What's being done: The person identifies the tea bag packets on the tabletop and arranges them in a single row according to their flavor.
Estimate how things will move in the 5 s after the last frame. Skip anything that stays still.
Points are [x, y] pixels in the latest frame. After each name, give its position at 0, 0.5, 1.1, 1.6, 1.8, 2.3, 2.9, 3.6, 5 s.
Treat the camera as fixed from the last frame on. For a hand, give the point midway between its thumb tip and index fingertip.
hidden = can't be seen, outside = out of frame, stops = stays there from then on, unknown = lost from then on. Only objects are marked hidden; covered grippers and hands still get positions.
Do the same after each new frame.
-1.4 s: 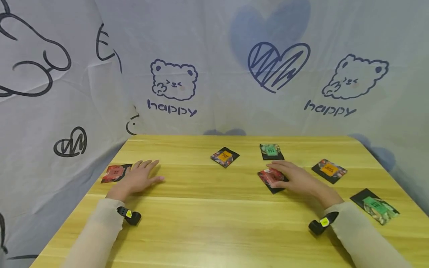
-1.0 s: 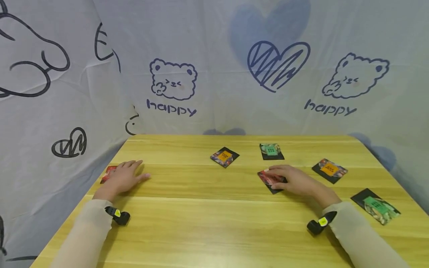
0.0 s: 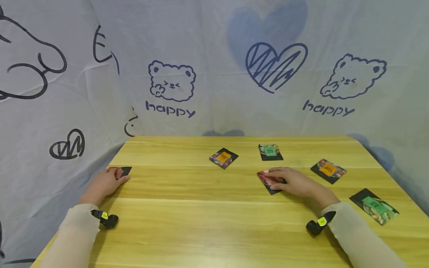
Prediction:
red and black tea bag packet: [117, 175] [117, 177] [124, 178] [136, 181] [140, 183] [149, 187] [164, 191] [179, 196] [182, 197]
left hand: [127, 176] [128, 173] [133, 174] [145, 177] [149, 179] [159, 183] [174, 188] [189, 192] [191, 194]

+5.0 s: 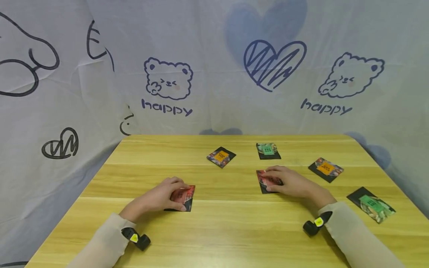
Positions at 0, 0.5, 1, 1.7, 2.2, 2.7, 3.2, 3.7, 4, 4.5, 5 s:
red and black tea bag packet: [271, 181] [269, 183] [265, 185] [255, 190] [247, 192] [238, 194] [230, 196] [221, 197] [219, 196] [216, 197] [215, 198]
right hand: [260, 178] [258, 179] [254, 182] [244, 187] [236, 189] [228, 190] unknown

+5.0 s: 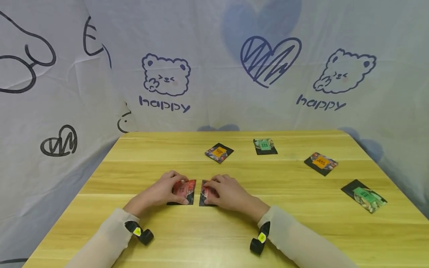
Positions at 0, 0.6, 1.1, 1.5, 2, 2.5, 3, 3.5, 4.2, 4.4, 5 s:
right hand: [204, 190] [204, 189] [203, 190] [200, 189] [199, 186] [208, 182] [212, 173] [215, 162] [211, 153] stops

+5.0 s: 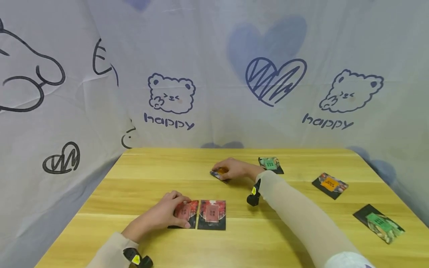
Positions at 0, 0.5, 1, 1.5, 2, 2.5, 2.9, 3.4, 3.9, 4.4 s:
orange and black tea bag packet: [223, 172] [230, 176] [235, 181] [235, 183] [235, 184] [239, 188] [242, 192] [248, 199] [250, 203] [248, 209]
right hand: [213, 171] [221, 171] [229, 174] [231, 178] [230, 183] [234, 186] [236, 190] [240, 196] [241, 200] [240, 205]

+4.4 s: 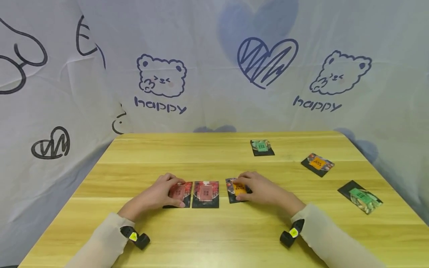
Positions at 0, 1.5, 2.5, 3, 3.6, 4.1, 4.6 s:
right hand: [232, 187] [226, 191] [235, 181] [260, 170] [287, 161] [299, 159] [302, 159]

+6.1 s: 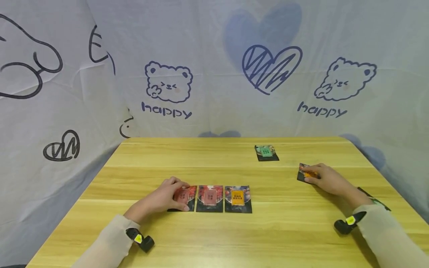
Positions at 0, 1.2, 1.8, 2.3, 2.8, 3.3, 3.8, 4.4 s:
orange and black tea bag packet: [310, 174] [290, 184] [283, 188] [277, 194] [272, 197] [269, 199] [266, 200] [266, 201]
right hand: [296, 172] [278, 183] [272, 187] [266, 192] [261, 195] [258, 197] stops

